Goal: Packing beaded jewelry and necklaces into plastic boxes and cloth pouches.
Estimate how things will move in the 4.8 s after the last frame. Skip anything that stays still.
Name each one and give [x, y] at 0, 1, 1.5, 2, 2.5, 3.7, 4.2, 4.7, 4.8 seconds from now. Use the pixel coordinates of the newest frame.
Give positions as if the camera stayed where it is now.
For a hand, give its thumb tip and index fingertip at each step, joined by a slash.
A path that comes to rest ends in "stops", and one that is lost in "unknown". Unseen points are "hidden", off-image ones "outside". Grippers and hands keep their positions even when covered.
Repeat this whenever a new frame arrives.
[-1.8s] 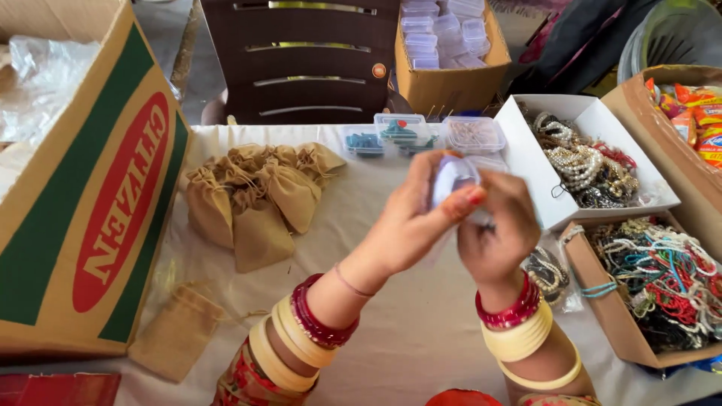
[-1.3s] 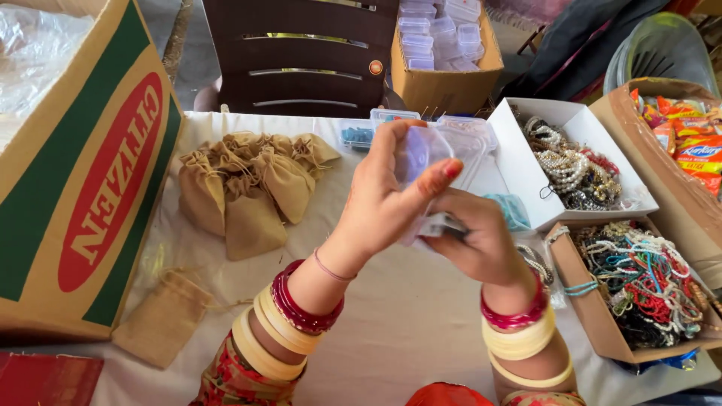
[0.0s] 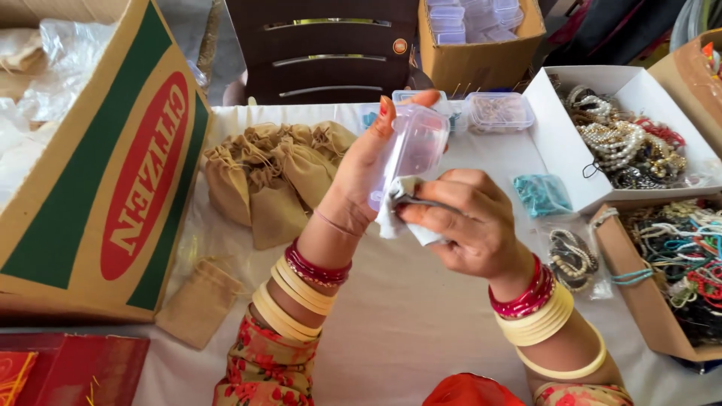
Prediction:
clear hinged plastic box: [412, 152] [379, 136] [399, 133] [395, 169] [403, 200] [393, 114] [360, 115] [427, 136] [394, 127]
white wiping cloth: [404, 212] [383, 204] [384, 198] [416, 152] [465, 162] [477, 151] [372, 212] [436, 169] [404, 197]
left hand: [380, 105]/[436, 100] [374, 117]/[390, 80] [372, 117]/[414, 97] [385, 117]/[417, 114] [414, 192]/[433, 175] [339, 102]/[345, 56] [277, 115]/[369, 70] [382, 126]/[451, 121] [331, 108]/[418, 97]
right hand: [423, 214]/[408, 203] [402, 195]/[390, 183] [404, 198]/[394, 181] [423, 163]/[417, 143] [466, 170]/[454, 152] [467, 170]/[466, 132] [385, 212]/[372, 192] [436, 180]/[439, 163] [408, 196]/[407, 185]

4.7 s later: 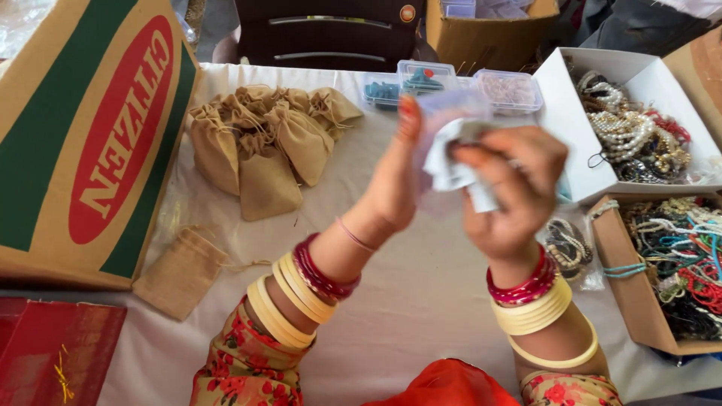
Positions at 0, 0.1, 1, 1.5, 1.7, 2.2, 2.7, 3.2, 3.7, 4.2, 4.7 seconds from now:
clear hinged plastic box: [446, 126] [414, 113] [371, 96] [445, 158] [417, 112] [416, 98] [405, 107] [422, 138] [424, 127] [397, 115] [392, 104]
white wiping cloth: [457, 161] [420, 188] [392, 212] [463, 142] [406, 199] [493, 150] [392, 200] [524, 185] [479, 145] [443, 177] [476, 179]
left hand: [402, 109]/[471, 114] [351, 83]/[441, 84] [296, 60]/[372, 25] [435, 101]/[473, 96] [387, 71]/[445, 73] [440, 104]/[422, 67] [383, 74]/[395, 59] [400, 79]/[454, 98] [382, 73]/[436, 59] [317, 94]/[336, 54] [317, 86]/[373, 59]
right hand: [456, 173]/[462, 155] [423, 187]/[424, 175] [397, 209]/[390, 201] [459, 164]/[478, 128] [409, 192]/[406, 183] [483, 157]/[492, 130] [405, 201]/[388, 184] [507, 191]/[498, 162] [471, 159]/[482, 124] [421, 192]/[449, 171] [483, 181]/[477, 172]

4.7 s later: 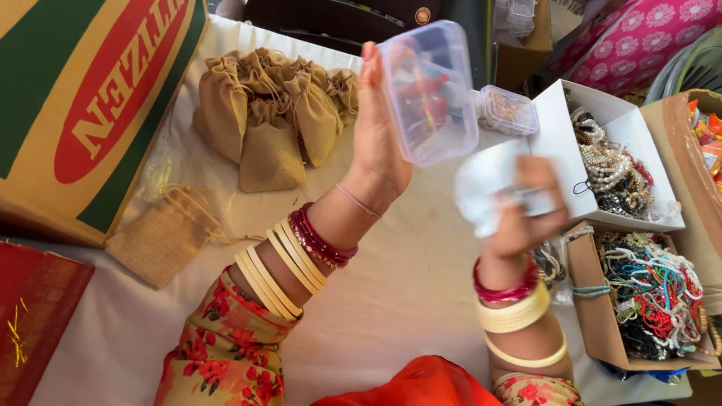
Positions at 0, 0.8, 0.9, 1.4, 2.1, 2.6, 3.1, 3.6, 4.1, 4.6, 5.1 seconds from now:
clear hinged plastic box: [429, 95] [475, 131] [470, 133] [500, 131] [482, 176] [447, 133] [461, 104] [460, 122] [414, 112] [414, 159] [425, 186]
white wiping cloth: [494, 186] [436, 195] [429, 197] [444, 201] [463, 206] [515, 155] [452, 156] [440, 162] [477, 154] [458, 158] [466, 172]
left hand: [362, 55]/[419, 45] [444, 82]/[478, 84] [430, 72]/[475, 84] [493, 138]/[491, 104] [476, 182]/[509, 151] [416, 92]/[436, 69] [428, 69]/[455, 74] [446, 103]/[451, 101] [376, 61]/[405, 75] [377, 134]/[394, 130] [409, 201]/[396, 178]
right hand: [500, 190]/[497, 180] [432, 184]/[438, 163] [425, 187]/[429, 170] [442, 154]/[453, 147] [453, 200]/[449, 180] [511, 163]/[521, 143] [462, 166]/[461, 142] [440, 168]/[444, 144] [478, 160]/[480, 144] [460, 164]/[466, 150] [471, 162]/[464, 148]

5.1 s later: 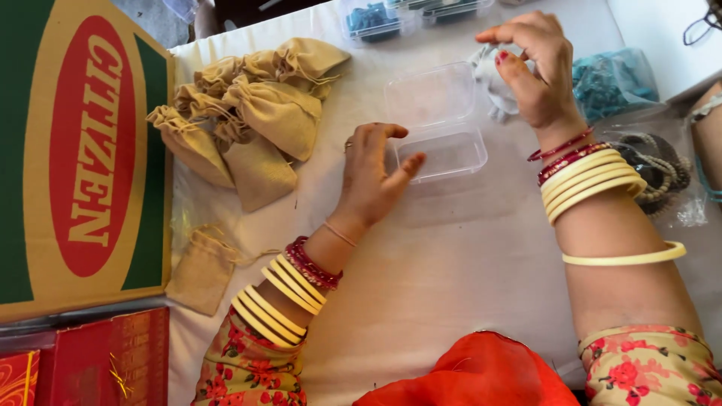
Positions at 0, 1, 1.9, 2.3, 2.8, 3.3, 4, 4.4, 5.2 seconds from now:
clear hinged plastic box: [438, 130] [427, 148] stops
tan jute drawstring pouch: [280, 115] [278, 118] [424, 142] [423, 145] [444, 152] [444, 167] [431, 174] [429, 174] [422, 175]
left hand: [422, 157]/[401, 132] [275, 107]/[229, 82] [402, 152]/[398, 120] [405, 156]/[397, 127] [421, 166]/[412, 150] [428, 184]/[417, 166] [407, 173]/[407, 161] [403, 185]/[394, 165] [405, 156]/[388, 153]
right hand: [498, 62]/[485, 44] [463, 97]/[462, 91] [418, 148]/[433, 101] [476, 112]/[455, 102] [454, 144]/[444, 119] [463, 179]/[449, 150] [438, 158]/[439, 148] [439, 159]/[441, 150] [430, 158]/[417, 155]

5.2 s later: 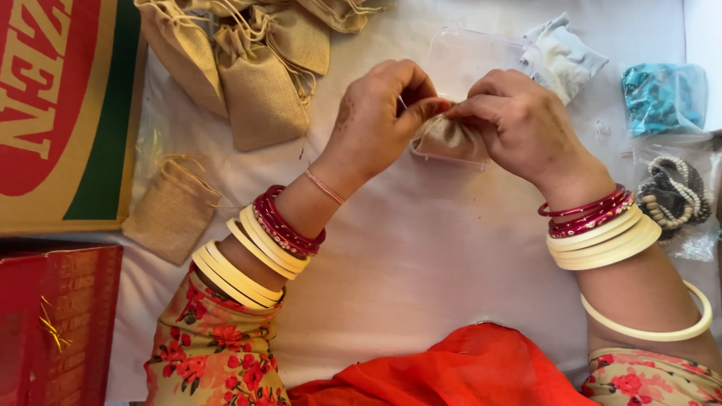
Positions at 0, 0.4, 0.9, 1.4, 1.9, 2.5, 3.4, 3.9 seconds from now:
tan jute drawstring pouch: [449, 135] [451, 133] [452, 134] [471, 133] [471, 134] [456, 129] [463, 129] [463, 128]
left hand: [443, 108]/[423, 101] [425, 116]/[409, 110] [454, 114]/[453, 76] [447, 148]/[459, 124] [455, 139]/[452, 122] [450, 140]/[445, 75] [453, 138]/[438, 53] [455, 128]/[416, 27]
right hand: [467, 117]/[454, 110] [468, 115]/[461, 109] [464, 119]/[461, 109] [480, 110]/[478, 94] [504, 126]/[526, 135] [473, 130]/[494, 112] [492, 123]/[508, 98] [507, 83]/[526, 44]

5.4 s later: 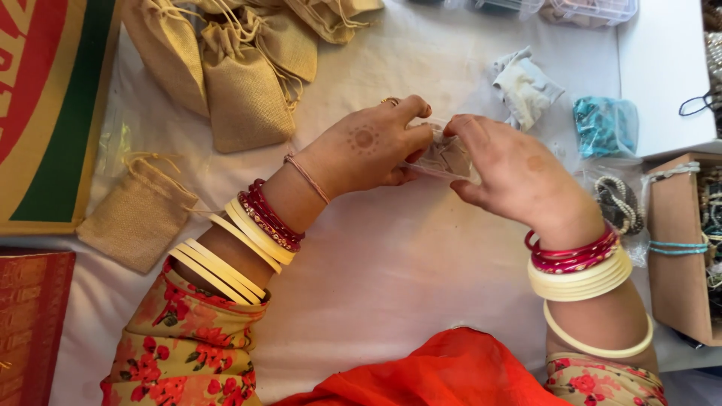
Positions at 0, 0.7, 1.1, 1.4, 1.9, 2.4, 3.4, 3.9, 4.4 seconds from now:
clear hinged plastic box: [440, 155] [509, 102] outside outside outside stops
tan jute drawstring pouch: [442, 155] [506, 102] outside outside outside stops
clear plastic box with round sticker: hidden hidden hidden hidden hidden hidden outside outside [653, 279]
left hand: [407, 175]/[414, 149] [440, 137]/[417, 112] [433, 134]/[425, 118] [430, 134]/[424, 118] [428, 128]/[420, 117] [418, 90]/[411, 87] unknown
right hand: [456, 185]/[454, 126] [521, 132]/[539, 63] [660, 18]/outside outside [678, 8]/outside outside outside outside [711, 346]/outside

